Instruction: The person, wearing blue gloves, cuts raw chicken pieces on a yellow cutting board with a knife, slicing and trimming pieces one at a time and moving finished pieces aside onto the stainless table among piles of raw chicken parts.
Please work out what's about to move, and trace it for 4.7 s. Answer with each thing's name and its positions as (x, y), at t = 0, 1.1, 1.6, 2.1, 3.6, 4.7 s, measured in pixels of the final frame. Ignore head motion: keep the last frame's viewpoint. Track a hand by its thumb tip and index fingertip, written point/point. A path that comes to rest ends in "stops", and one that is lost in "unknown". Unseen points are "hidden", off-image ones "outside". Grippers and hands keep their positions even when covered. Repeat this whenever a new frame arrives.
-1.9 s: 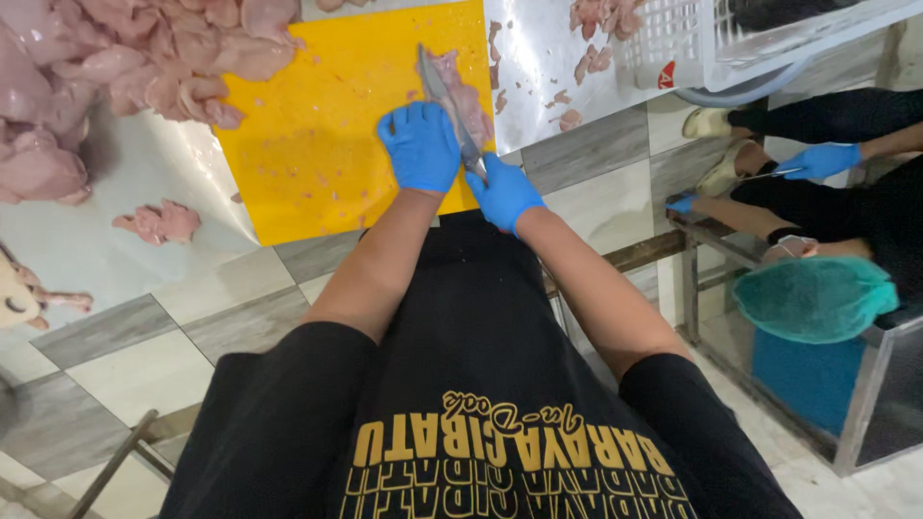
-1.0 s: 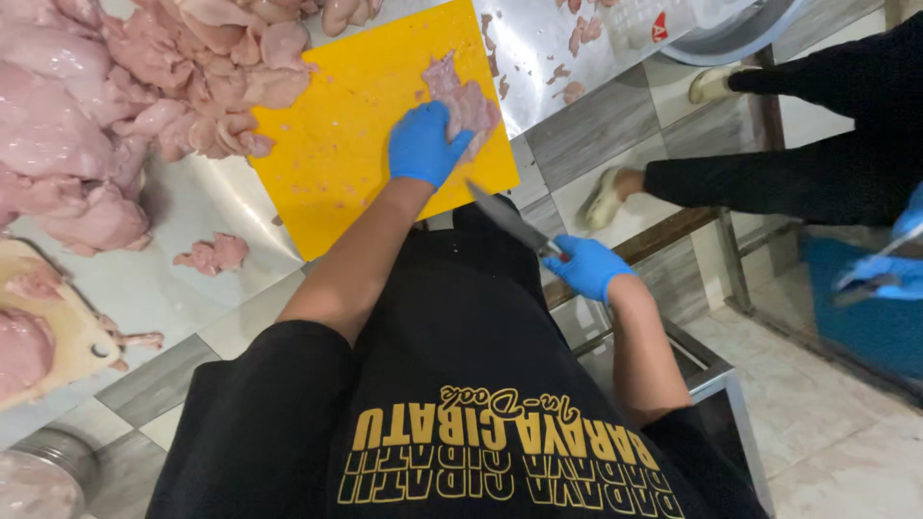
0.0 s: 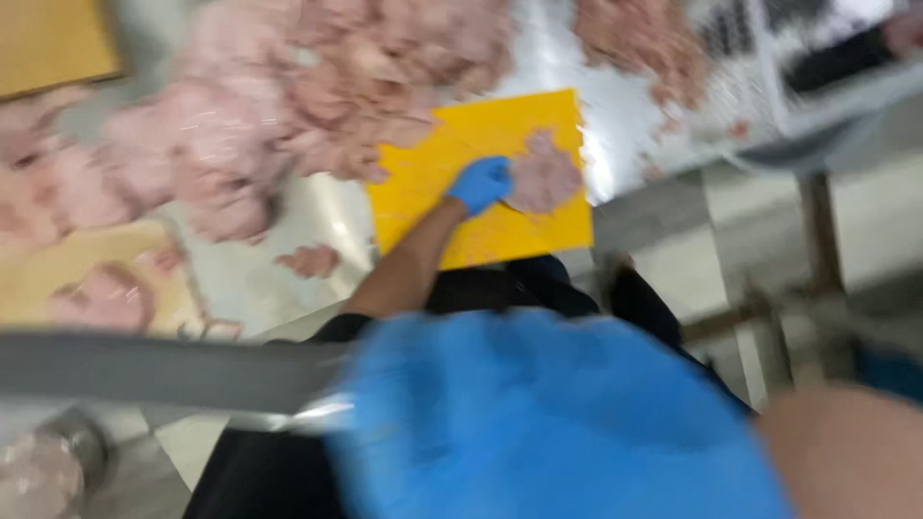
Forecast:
red-handled knife: (245, 378) (547, 238) (535, 228) (523, 193) (532, 227) (617, 262)
thin ragged chicken fillet: (542, 176) (546, 184) (542, 184) (537, 183) (541, 198) (556, 203)
left hand: (512, 177)/(510, 170) (519, 194)/(500, 194) (512, 192)/(497, 191) (510, 193)/(500, 190) (522, 215)/(522, 211) (563, 213)/(557, 209)
right hand: (465, 325)/(467, 290) (554, 278)/(566, 272) (530, 262)/(543, 258) (528, 243)/(536, 233) (534, 268)/(547, 263) (601, 283)/(602, 280)

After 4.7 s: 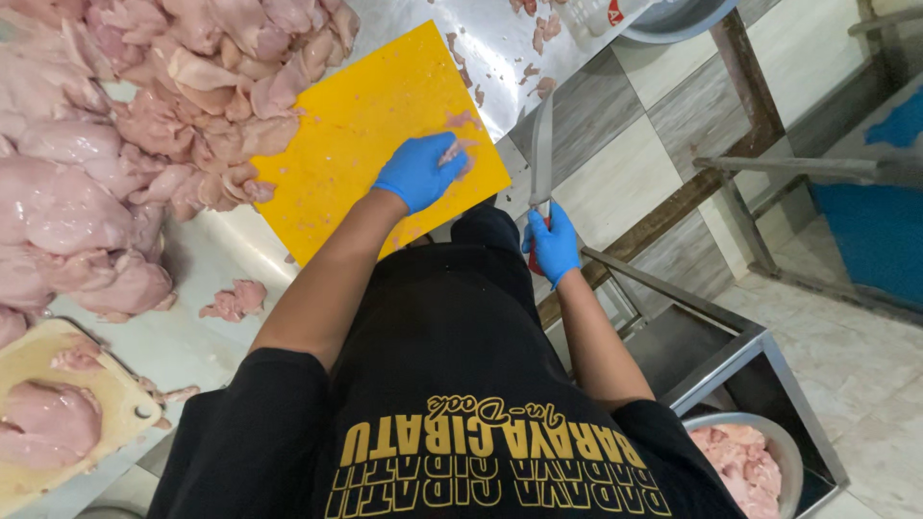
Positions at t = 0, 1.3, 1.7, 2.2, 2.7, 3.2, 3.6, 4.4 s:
red-handled knife: (541, 185) (452, 190) (439, 170) (426, 162) (447, 217) (499, 236) (444, 163) (510, 178)
thin ragged chicken fillet: (450, 150) (430, 155) (435, 149) (433, 151) (428, 152) (419, 150) (408, 154) (436, 143)
left hand: (459, 158)/(454, 155) (414, 133)/(405, 133) (413, 129)/(405, 128) (409, 130)/(400, 128) (404, 124)/(392, 126) (396, 157)/(387, 135) (378, 149)/(366, 147) (440, 152)/(429, 126)
right hand: (532, 212)/(534, 207) (456, 232)/(469, 223) (435, 206)/(443, 209) (425, 195)/(434, 192) (460, 242)/(470, 241) (513, 264)/(518, 261) (456, 224)/(464, 205) (503, 206)/(504, 199)

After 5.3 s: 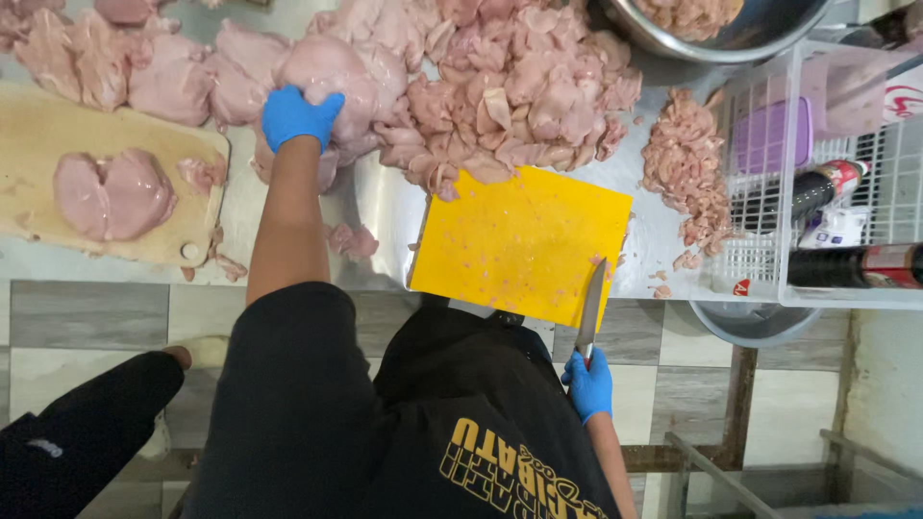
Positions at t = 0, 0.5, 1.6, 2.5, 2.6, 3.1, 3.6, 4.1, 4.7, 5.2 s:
red-handled knife: (588, 320) (594, 299) (528, 283) (559, 265) (597, 262) (643, 247) stops
raw chicken breast piece: (326, 75) (419, 78) (536, 250) (498, 245) (507, 250) (538, 261) (547, 262) (548, 259) (544, 252) (541, 246)
teardrop-shaped chicken breast half: hidden hidden hidden (565, 238) (599, 224) (659, 222) stops
left hand: (346, 89)/(297, 80) (431, 102)/(415, 78) (531, 237)/(526, 228) (500, 257)/(505, 237) (509, 260)/(515, 241) (540, 262)/(546, 253) (549, 263)/(550, 256) (550, 261)/(542, 259) (556, 245)/(541, 248) (557, 231)/(541, 239)
right hand: (575, 352)/(574, 352) (580, 327)/(583, 324) (516, 313)/(527, 312) (555, 292)/(566, 287) (591, 271)/(601, 267) (548, 261)/(548, 252) (553, 249)/(550, 256) (550, 258)/(550, 268) (549, 256)/(539, 255) (540, 269)/(540, 271)

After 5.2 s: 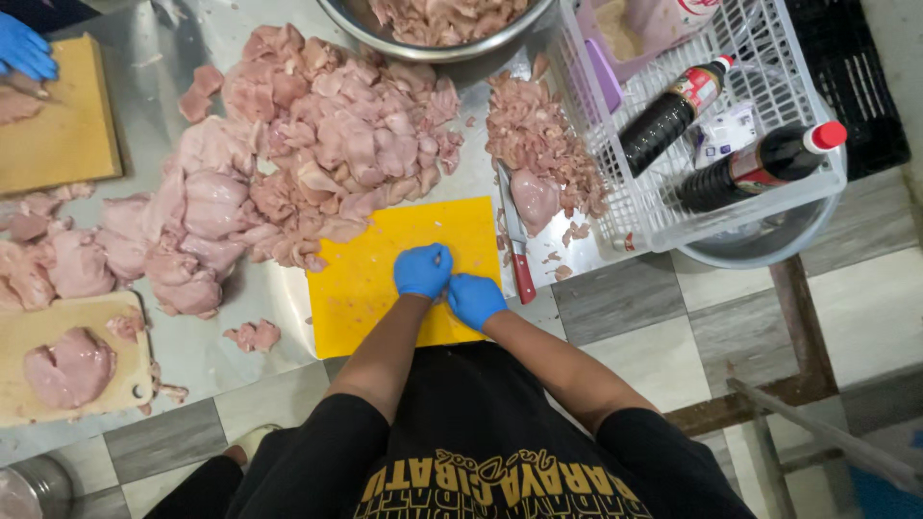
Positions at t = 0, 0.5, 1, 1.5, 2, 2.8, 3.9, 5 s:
red-handled knife: (515, 235) (515, 235) (515, 235) (515, 235) (515, 235) (515, 235) (481, 306) (434, 272)
raw chicken breast piece: (440, 267) (443, 283) (446, 285) (442, 276) (439, 280) (429, 291) (461, 260) (457, 263)
left hand: (447, 247)/(440, 259) (450, 253)/(441, 258) (452, 289)/(445, 273) (453, 291)/(451, 285) (450, 280)/(453, 274) (435, 296)/(427, 271) (434, 253)/(424, 263) (427, 260)/(422, 266)
right hand: (445, 289)/(450, 289) (453, 281)/(459, 296) (456, 284)/(453, 272) (456, 292)/(453, 289) (442, 297)/(431, 296) (487, 282)/(487, 261) (498, 343)/(508, 338) (443, 308)/(456, 305)

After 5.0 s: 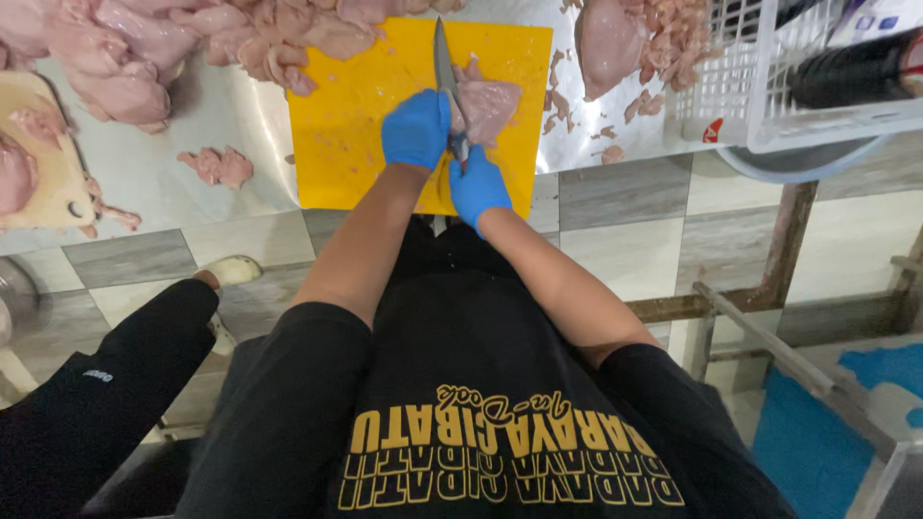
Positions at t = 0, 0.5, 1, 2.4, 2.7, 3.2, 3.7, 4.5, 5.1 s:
red-handled knife: (453, 115) (480, 201) (530, 232) (587, 181) (564, 166) (494, 150) (483, 155) (495, 221) (509, 147)
raw chicken breast piece: (482, 110) (475, 107) (472, 105) (509, 126) (469, 81) (484, 82) (485, 91) (475, 92) (472, 91)
left hand: (444, 97)/(437, 105) (430, 64)/(418, 71) outside (485, 108)/(491, 99) (418, 109)/(410, 120) (457, 95)/(450, 96) (456, 101)/(447, 105) (437, 75)/(428, 91) (364, 49)/(346, 43)
right hand: (453, 163)/(469, 162) (495, 240)/(510, 230) (546, 262)/(557, 257) (582, 220)/(589, 220) (556, 202)/(558, 196) (498, 192)/(513, 191) (485, 194)/(500, 195) (512, 246)/(526, 241) (512, 191)/(523, 194)

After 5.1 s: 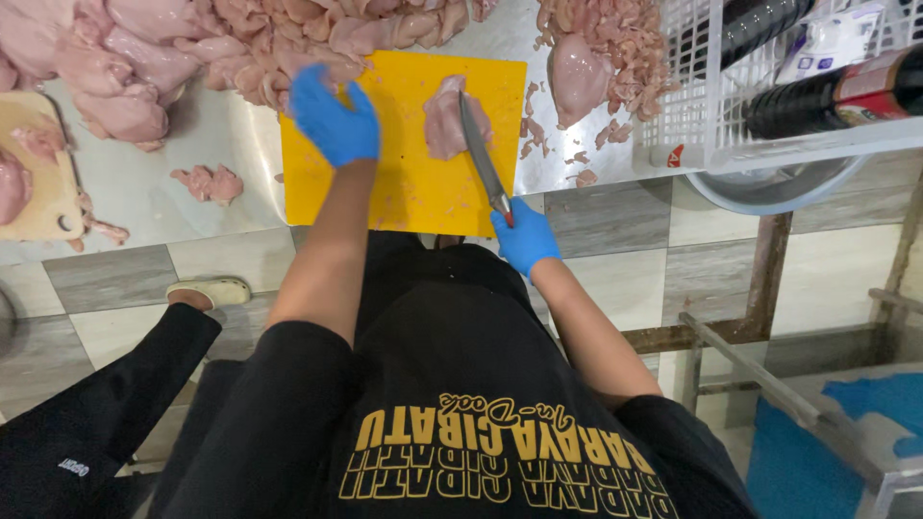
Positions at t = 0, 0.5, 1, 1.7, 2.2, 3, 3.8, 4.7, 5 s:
red-handled knife: (489, 173) (468, 128) (482, 169) (489, 235) (526, 187) (453, 168) (516, 171) (497, 195) (486, 195)
raw chicken breast piece: (454, 121) (464, 115) (466, 118) (466, 122) (455, 115) (455, 115) (466, 137) (449, 142) (465, 140)
thin chicken slice: hidden hidden hidden hidden (382, 74) (329, 58) hidden hidden hidden
left hand: (353, 82)/(337, 76) (449, 129)/(439, 126) (447, 127)/(440, 128) (449, 120)/(435, 121) (365, 58)/(374, 57) (297, 50)/(288, 37) (457, 140)/(449, 121) (399, 132)/(383, 131) (450, 127)/(438, 131)
right hand: (494, 216)/(505, 220) (472, 170)/(488, 170) (485, 204)/(502, 205) (501, 261)/(512, 254) (528, 227)/(533, 231) (472, 213)/(481, 205) (513, 208)/(513, 212) (504, 235)/(509, 241) (494, 232)/(505, 237)

